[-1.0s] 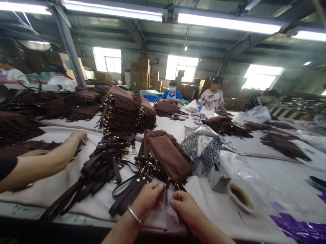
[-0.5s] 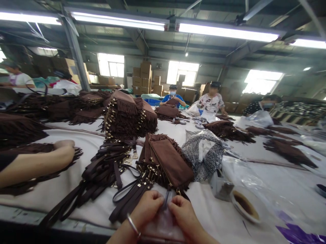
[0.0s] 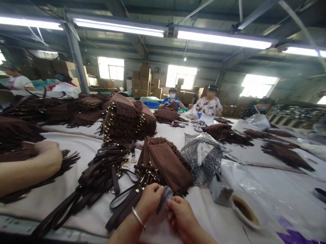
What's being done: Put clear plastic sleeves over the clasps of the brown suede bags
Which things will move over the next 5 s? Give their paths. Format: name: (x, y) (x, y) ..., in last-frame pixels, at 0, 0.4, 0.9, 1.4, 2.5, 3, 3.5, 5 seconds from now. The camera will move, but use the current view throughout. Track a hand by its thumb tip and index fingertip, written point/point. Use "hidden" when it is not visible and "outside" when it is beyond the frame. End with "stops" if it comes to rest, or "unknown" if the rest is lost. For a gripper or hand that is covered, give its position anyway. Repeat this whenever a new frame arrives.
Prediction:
small clear plastic sleeve: (165, 200) (167, 198) (167, 193) (167, 194) (170, 194) hidden hidden (169, 202)
left hand: (164, 188)/(165, 195) (170, 190)/(167, 198) (169, 191)/(167, 200) (168, 195)/(170, 203) (172, 192)/(169, 204) unknown
right hand: (168, 201)/(169, 207) (171, 196)/(169, 202) (171, 193)/(170, 196) (170, 195)/(171, 197) (235, 178)/(233, 182) (232, 189)/(230, 191) (228, 202)/(227, 208) (173, 204)/(170, 208)

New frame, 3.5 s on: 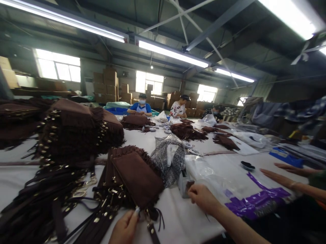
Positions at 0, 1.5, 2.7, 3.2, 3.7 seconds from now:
small clear plastic sleeve: hidden (137, 220) (133, 219) (134, 215) (141, 238)
right hand: (191, 196)/(191, 201) (142, 220)/(139, 226) (134, 213)/(130, 222) (134, 207)/(129, 220) unknown

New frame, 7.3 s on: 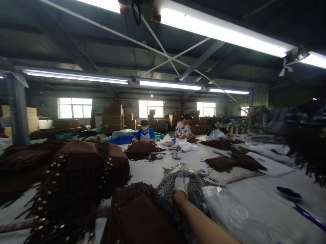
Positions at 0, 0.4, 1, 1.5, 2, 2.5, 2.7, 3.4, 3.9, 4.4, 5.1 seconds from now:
brown suede bag with wrist strap: (140, 220) (140, 220) outside outside outside outside outside outside (155, 241) (155, 239) outside
long clear plastic sleeve: (181, 186) (182, 190) outside outside outside outside outside outside outside outside outside
right hand: (171, 188)/(171, 190) (178, 186)/(178, 189) outside outside outside outside outside outside outside outside outside

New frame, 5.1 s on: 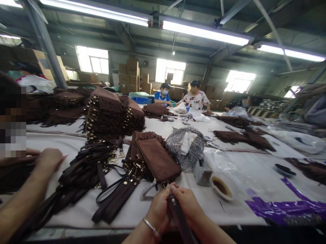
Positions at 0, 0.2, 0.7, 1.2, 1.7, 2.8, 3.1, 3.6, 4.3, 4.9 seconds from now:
brown suede bag with wrist strap: (158, 160) (158, 160) (157, 160) (159, 160) (159, 162) (159, 162) (159, 161) (159, 159) (160, 152) (159, 153)
small clear plastic sleeve: (148, 190) (148, 190) (143, 183) (149, 174) (154, 171) stops
long clear plastic sleeve: (179, 218) (176, 213) (177, 217) (176, 209) (169, 205) (167, 208) (168, 208) (168, 204) (160, 211) (156, 213)
left hand: (171, 185)/(175, 185) (168, 184)/(173, 186) (160, 177)/(160, 181) (166, 177)/(166, 179) (167, 190)/(166, 196) (166, 192)/(166, 197) (163, 195)/(165, 197) (162, 184)/(162, 190) (167, 192)/(169, 201) (165, 181)/(165, 189)
right hand: (171, 185)/(174, 198) (173, 191)/(170, 203) (171, 199)/(173, 207) (167, 184)/(169, 194) (167, 192)/(166, 197) (167, 197)/(164, 198) (166, 200)/(163, 196) (165, 184)/(163, 183) (161, 169)/(163, 169) (159, 176)/(162, 180)

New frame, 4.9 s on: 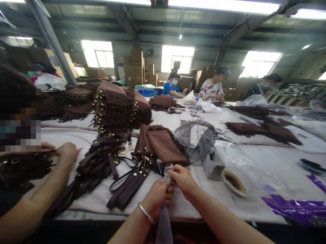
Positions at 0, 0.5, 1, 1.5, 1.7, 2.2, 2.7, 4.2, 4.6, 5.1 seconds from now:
long clear plastic sleeve: (165, 205) (166, 202) (167, 202) (166, 209) (162, 216) (181, 206) (162, 211) (165, 185) (165, 184) (165, 182)
left hand: (173, 175)/(173, 183) (175, 177)/(174, 184) (177, 180)/(176, 187) (170, 176)/(174, 187) (171, 177)/(174, 185) (177, 167)/(177, 171) (169, 184)/(169, 190) (167, 186)/(167, 197) unknown
right hand: (167, 170)/(170, 173) (168, 166)/(169, 169) (169, 172)/(170, 178) (172, 164)/(171, 173) (178, 172)/(176, 178) (180, 240)/outside (175, 184)/(168, 182) (180, 180)/(173, 178) (227, 154)/(225, 158) (221, 160)/(220, 164)

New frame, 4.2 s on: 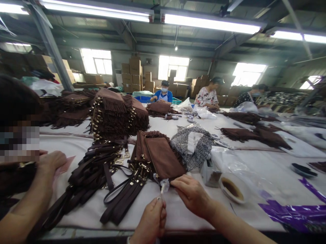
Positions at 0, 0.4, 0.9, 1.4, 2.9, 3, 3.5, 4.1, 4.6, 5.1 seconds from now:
long clear plastic sleeve: (162, 195) (162, 193) (163, 191) (163, 190) (158, 197) (159, 196) (161, 214) (163, 215) (161, 216) (158, 222)
right hand: (178, 188)/(172, 186) (224, 160)/(222, 165) (218, 167)/(218, 170) (220, 179)/(220, 184) (163, 203)/(161, 211) (165, 206)/(161, 211) (168, 211)/(166, 216) (172, 211)/(168, 218) (167, 214)/(163, 214) (164, 209)/(159, 213)

